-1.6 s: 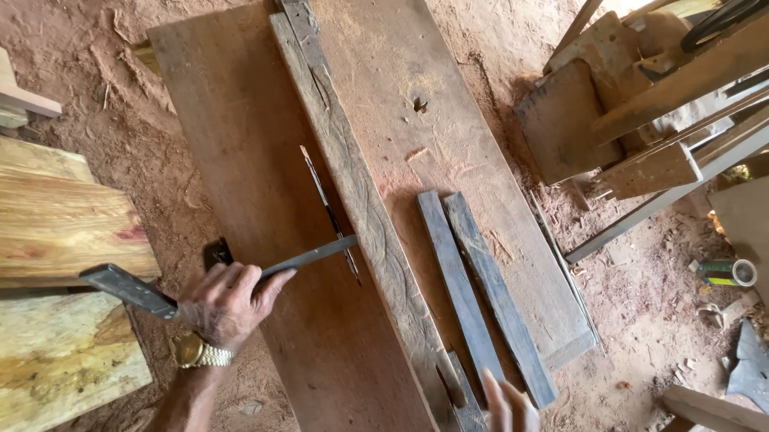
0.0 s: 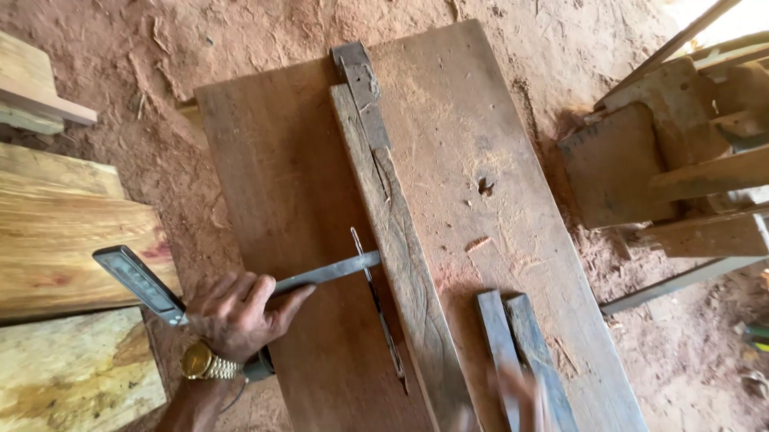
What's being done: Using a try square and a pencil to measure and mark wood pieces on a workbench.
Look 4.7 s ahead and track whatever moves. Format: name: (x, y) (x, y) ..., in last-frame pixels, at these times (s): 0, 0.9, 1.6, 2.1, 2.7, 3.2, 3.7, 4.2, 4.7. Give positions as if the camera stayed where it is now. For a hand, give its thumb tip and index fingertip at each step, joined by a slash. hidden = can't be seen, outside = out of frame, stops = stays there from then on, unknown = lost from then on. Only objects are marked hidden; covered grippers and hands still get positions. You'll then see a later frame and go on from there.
metal try square with black handle: (284, 286) (279, 285) (281, 293) (288, 305) (282, 297) (281, 290) (279, 288) stops
long wooden saw fence: (400, 258) (395, 278) (389, 256) (398, 257) (395, 262) (393, 265) (390, 264) (388, 263) (390, 255)
left hand: (310, 280)/(263, 294) (305, 278)/(257, 301) (306, 288)/(260, 307) (309, 297)/(265, 316) (304, 290)/(259, 319) (304, 282)/(259, 308) stops
right hand: (458, 361)/(489, 318) (353, 151)/(370, 123) (346, 157)/(367, 126) (342, 160)/(367, 120) (341, 162)/(369, 121) (338, 162)/(365, 124) (338, 160)/(363, 125) stops

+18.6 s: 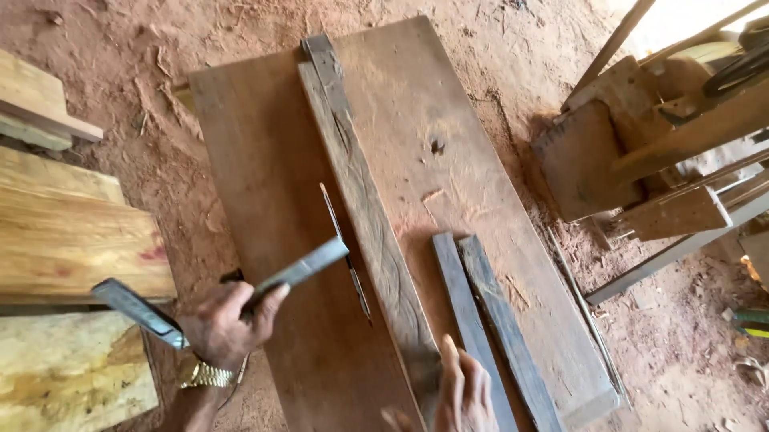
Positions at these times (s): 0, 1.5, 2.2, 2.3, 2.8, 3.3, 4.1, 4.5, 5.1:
metal try square with black handle: (264, 288) (262, 222) (261, 231) (259, 231) (254, 229) (254, 227) (254, 231) stops
long wooden saw fence: (375, 234) (371, 218) (364, 218) (360, 222) (354, 230) stops
left hand: (280, 281)/(257, 301) (279, 221)/(241, 238) (278, 234)/(239, 247) (277, 229)/(234, 247) (273, 225)/(233, 243) (272, 224)/(231, 243) (272, 228)/(232, 245) (266, 237)/(236, 247) (273, 236)/(233, 252)
right hand: (382, 389)/(443, 326) (426, 354)/(431, 336) (315, 144)/(357, 121) (317, 131)/(336, 110) (317, 135)/(332, 108) (312, 136)/(331, 110) (308, 139)/(329, 111) (310, 132)/(322, 112) (313, 129)/(322, 113)

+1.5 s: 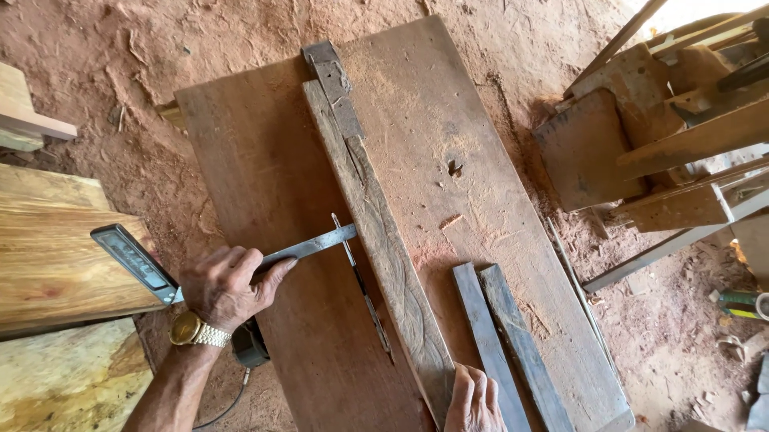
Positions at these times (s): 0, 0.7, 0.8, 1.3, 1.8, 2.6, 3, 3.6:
metal try square with black handle: (272, 258) (271, 267) (269, 268) (264, 266) (263, 264) (263, 268) (261, 279) (266, 274)
long wooden saw fence: (382, 240) (380, 251) (374, 251) (366, 257) (365, 256) (363, 258) (362, 262) (362, 255)
left hand: (290, 256)/(250, 277) (289, 270)/(247, 286) (287, 265)/(243, 287) (283, 260)/(241, 283) (283, 259)/(239, 284) (282, 263)/(240, 286) (277, 275)/(245, 289) (283, 272)/(242, 292)
right hand: (446, 388)/(451, 370) (327, 174)/(370, 145) (325, 154)/(345, 130) (324, 154)/(340, 125) (318, 155)/(339, 128) (315, 159)/(337, 129) (318, 153)/(329, 132) (319, 149)/(330, 131)

